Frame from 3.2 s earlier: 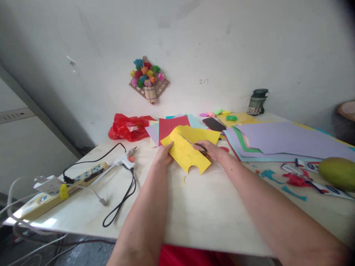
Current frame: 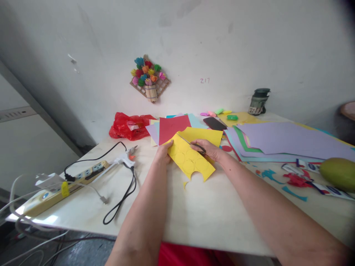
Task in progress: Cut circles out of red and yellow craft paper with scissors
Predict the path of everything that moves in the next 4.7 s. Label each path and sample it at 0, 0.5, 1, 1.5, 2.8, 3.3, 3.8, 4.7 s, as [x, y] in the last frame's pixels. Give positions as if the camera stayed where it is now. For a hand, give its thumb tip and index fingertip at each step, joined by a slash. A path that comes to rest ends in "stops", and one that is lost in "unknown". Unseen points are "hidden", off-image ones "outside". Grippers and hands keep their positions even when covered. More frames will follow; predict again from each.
black-handled scissors: hidden [193, 146] [193, 144] [197, 139] [210, 132] [209, 136] [205, 137] [200, 138]
yellow paper strip with traced circles: [189, 158] [190, 161] [190, 161] [187, 154] [203, 149] [201, 153] [196, 153] [188, 149]
plain yellow paper sheet: [203, 136] [203, 136] [204, 136] [204, 136] [188, 138] [175, 131] [162, 123] [162, 123]
left hand: [174, 141]/[173, 137] [177, 141]/[176, 138] [177, 141]/[175, 138] [169, 138]/[169, 136] [180, 145]/[178, 146] unknown

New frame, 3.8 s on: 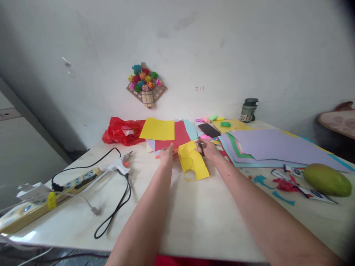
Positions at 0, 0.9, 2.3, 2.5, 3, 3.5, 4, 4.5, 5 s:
black-handled scissors: [200, 144] [195, 145] [197, 144] [196, 145] [196, 146] [194, 155] [192, 155] stops
yellow paper strip with traced circles: [192, 160] [184, 156] [176, 145] [177, 146] [176, 146] [167, 146] [173, 145] stops
left hand: [174, 141]/[172, 146] [178, 148]/[177, 147] [181, 148]/[180, 145] [182, 148]/[180, 146] [173, 145]/[170, 143] [164, 145]/[162, 143] [169, 145]/[169, 144] stops
right hand: [194, 149]/[196, 144] [189, 149]/[191, 143] [190, 147]/[190, 141] [189, 147]/[191, 141] [188, 146]/[191, 143] [192, 157]/[193, 161] [188, 156]/[190, 161] stops

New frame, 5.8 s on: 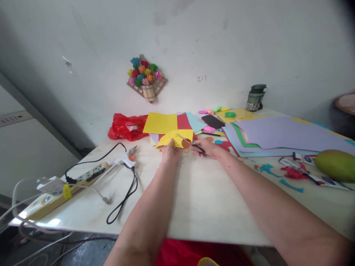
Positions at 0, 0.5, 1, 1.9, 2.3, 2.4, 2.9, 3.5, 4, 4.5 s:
black-handled scissors: [193, 145] [193, 145] [190, 146] [189, 146] [190, 145] [192, 144] [197, 147] [202, 146] stops
left hand: [172, 138]/[170, 136] [170, 138]/[169, 136] [170, 138]/[170, 136] [169, 137]/[171, 136] [171, 137]/[171, 136] [169, 137]/[168, 135] [171, 136]/[170, 137] [178, 138]/[177, 138] [178, 138]/[177, 137] unknown
right hand: [188, 150]/[192, 150] [187, 148]/[193, 152] [184, 147]/[192, 151] [183, 147]/[190, 150] [184, 146]/[190, 150] [186, 146]/[192, 149] [192, 147]/[199, 151] [200, 144]/[200, 151] stops

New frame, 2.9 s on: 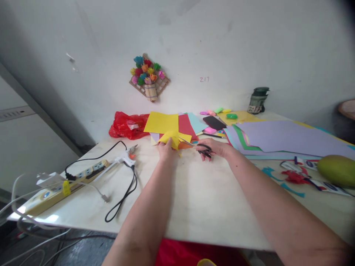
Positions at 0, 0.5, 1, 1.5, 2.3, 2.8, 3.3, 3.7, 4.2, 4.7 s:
yellow paper strip with traced circles: [174, 138] [180, 143] [181, 141] [182, 140] [183, 140] [183, 141] stops
left hand: [172, 136]/[171, 137] [179, 138]/[177, 138] [179, 138]/[178, 137] unknown
right hand: [193, 147]/[200, 152] [201, 145]/[200, 152] [200, 147]/[201, 154] [199, 147]/[200, 154] [194, 147]/[196, 150] [195, 147]/[199, 151] stops

